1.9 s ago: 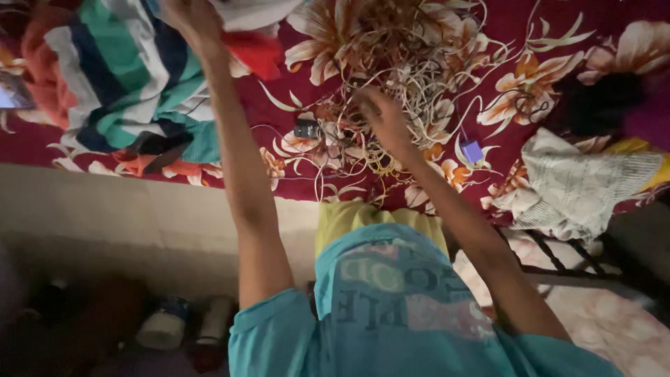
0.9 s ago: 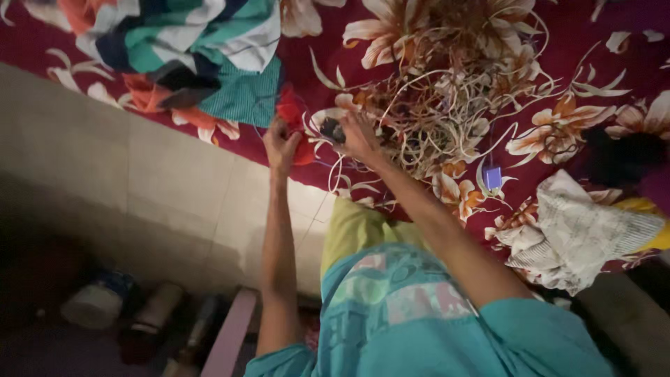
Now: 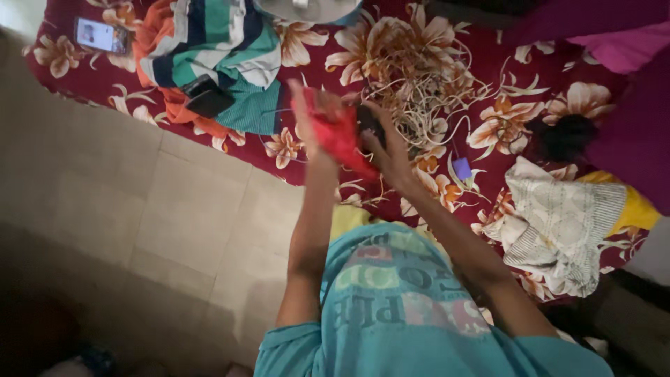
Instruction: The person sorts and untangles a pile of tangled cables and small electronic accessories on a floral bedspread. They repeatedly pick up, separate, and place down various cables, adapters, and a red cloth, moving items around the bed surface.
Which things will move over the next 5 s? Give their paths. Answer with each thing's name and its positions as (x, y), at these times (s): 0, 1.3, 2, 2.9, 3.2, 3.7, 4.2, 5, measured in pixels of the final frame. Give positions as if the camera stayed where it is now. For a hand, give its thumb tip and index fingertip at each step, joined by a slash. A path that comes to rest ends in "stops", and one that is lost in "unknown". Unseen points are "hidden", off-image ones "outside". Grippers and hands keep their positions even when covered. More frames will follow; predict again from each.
red cloth: (337, 136) (446, 135) (488, 122) (426, 123) (434, 32) (416, 37) (417, 54) (410, 56)
black power adapter with cord: (368, 126) (504, 136) (616, 82) (626, 156) (643, 214) (631, 101) (580, 53) (525, 1)
grey laptop: hidden outside outside outside outside (473, 13) (452, 17) (490, 56)
left hand: (298, 90)/(315, 105) (459, 135)/(478, 120) (491, 133)/(519, 107) (466, 97)/(470, 94) outside outside (434, 4)/(431, 5) (442, 11)/(441, 4)
right hand: (369, 137)/(369, 109) (478, 156)/(494, 118) (566, 91)/(592, 75) outside (644, 254)/(618, 213) (594, 117)/(605, 90) unknown

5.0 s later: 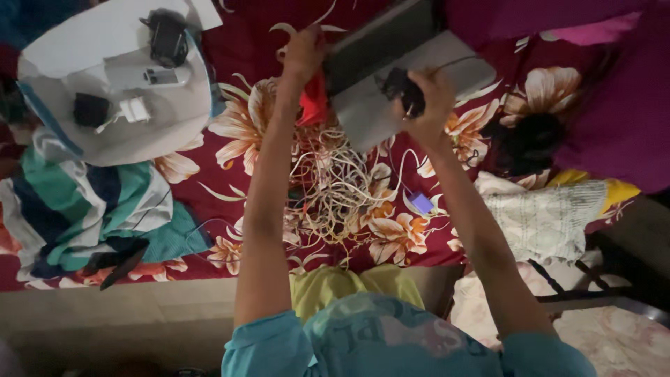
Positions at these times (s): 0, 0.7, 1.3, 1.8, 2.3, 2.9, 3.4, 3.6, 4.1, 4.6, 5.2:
red cloth: (313, 102) (318, 133) (324, 174) (364, 315) (335, 286) (338, 332) (273, 236) (224, 188) (182, 214) stops
black power adapter with cord: (403, 92) (400, 61) (564, 224) (459, 375) (536, 251) (401, 340) (235, 228) (166, 162) (180, 140) stops
grey laptop: (403, 71) (389, 75) (369, 81) stops
thin cream cable: hidden hidden (370, 88) (370, 88) (370, 88) (370, 88) (370, 88) (370, 88) (370, 86) (405, 205) (420, 348)
right hand: (398, 95)/(415, 73) (386, 60)/(399, 37) (467, 209)/(482, 179) (482, 296)/(493, 281) (478, 260)/(473, 241) (414, 302)/(402, 283) (247, 215)/(250, 192) (297, 189)/(308, 157) (387, 96)/(396, 95) (427, 224)/(417, 225) (421, 321)/(408, 292)

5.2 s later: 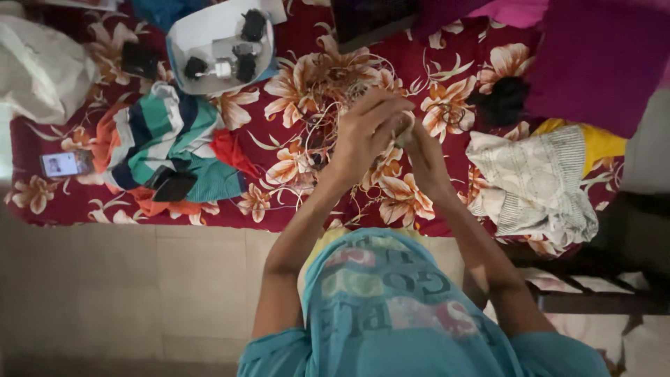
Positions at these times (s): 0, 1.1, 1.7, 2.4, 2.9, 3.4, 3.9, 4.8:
thin cream cable: (404, 126) (418, 131) (418, 152) (571, 120) (550, 112) (531, 104) (443, 132) (493, 122)
left hand: (399, 121)/(406, 102) (398, 115)/(406, 109) (401, 126)/(400, 122) (372, 119)/(382, 106) (174, 85)/(172, 93) (430, 144)/(433, 92) (417, 142)/(420, 140) (413, 157)/(423, 148)
right hand: (409, 133)/(399, 120) (423, 148)/(419, 139) (423, 152)/(410, 138) (635, 116)/(628, 123) unknown

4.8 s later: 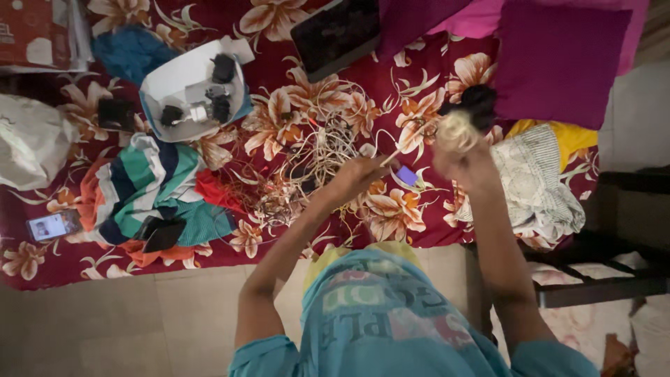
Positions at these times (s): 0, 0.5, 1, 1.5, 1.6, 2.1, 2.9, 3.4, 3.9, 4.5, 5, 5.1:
thin cream cable: (456, 132) (373, 183) (403, 171) (415, 179) (430, 135) (419, 136) (372, 166) (240, 169) hidden hidden hidden (158, 107)
thick white cable: hidden hidden hidden hidden hidden hidden hidden (331, 159) (331, 159) (318, 157) (332, 64) (315, 52)
left hand: (388, 173)/(397, 162) (371, 126)/(377, 125) (365, 124)/(366, 123) (379, 140)/(383, 137) (385, 145)/(391, 138) (381, 146)/(392, 141) (360, 151)/(355, 139) (229, 159)/(237, 160) (289, 152)/(285, 152) (302, 159)/(301, 153) (169, 75)/(172, 76) (103, 66)/(114, 67)
right hand: (464, 131)/(452, 130) (392, 189)/(389, 188) (408, 175)/(406, 171) (407, 181)/(398, 176) (422, 143)/(419, 131) (421, 143)/(409, 126) (366, 173)/(359, 169) (313, 178)/(313, 172) (367, 168)/(365, 162) (344, 162)/(344, 153) (471, 52)/(465, 50) (496, 64)/(489, 61)

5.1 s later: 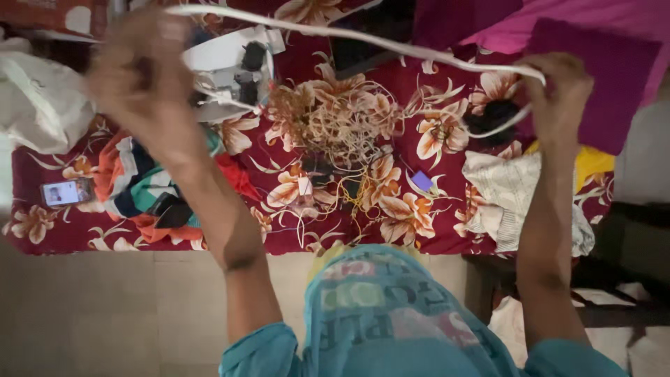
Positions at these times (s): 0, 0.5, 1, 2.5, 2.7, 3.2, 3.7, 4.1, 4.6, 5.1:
thick white cable: (366, 38) (428, 127) (433, 134) (439, 138) (406, 145) (442, 157) (409, 181) (457, 96) (412, 168) (489, 103)
left hand: (168, 32)/(177, 34) (398, 140)/(403, 107) (406, 147)/(413, 125) (403, 161)/(412, 152) (404, 172)/(405, 163) (406, 167)/(407, 164) (406, 148)/(405, 149) (409, 152)/(413, 141) (405, 155)/(408, 147) (414, 132)/(422, 126)
right hand: (535, 67)/(529, 64) (440, 134)/(438, 123) (443, 134)/(439, 129) (447, 159)/(435, 165) (423, 170)/(423, 169) (439, 161)/(434, 161) (437, 154)/(435, 157) (448, 126)/(441, 136) (422, 177)/(424, 178) (472, 122)/(465, 130)

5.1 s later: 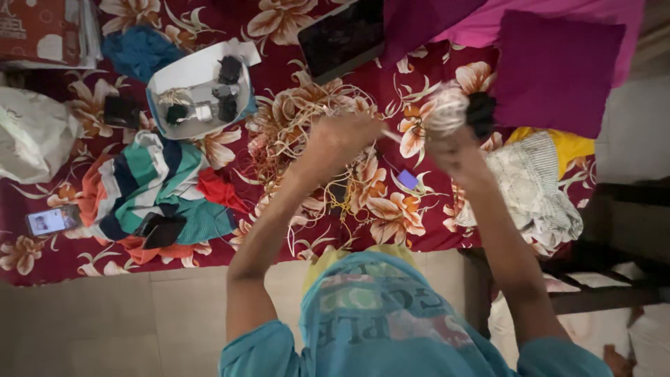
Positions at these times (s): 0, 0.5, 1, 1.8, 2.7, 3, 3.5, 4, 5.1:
thick white cable: (445, 111) (432, 168) (398, 188) (410, 187) (382, 200) (363, 194) (184, 143) hidden (135, 107)
left hand: (379, 143)/(385, 137) (399, 151)/(407, 146) (386, 169)/(394, 164) (377, 174)/(391, 162) (370, 188)/(372, 165) (350, 193)/(343, 183) (183, 144)/(165, 140) (251, 208)/(248, 203) (329, 145)/(335, 130)
right hand: (435, 129)/(430, 138) (410, 191)/(406, 185) (409, 200)/(412, 209) (389, 206)/(387, 201) (390, 200)/(374, 210) (376, 191)/(360, 199) (343, 191)/(338, 210) (336, 202)/(336, 212) (356, 157)/(343, 157)

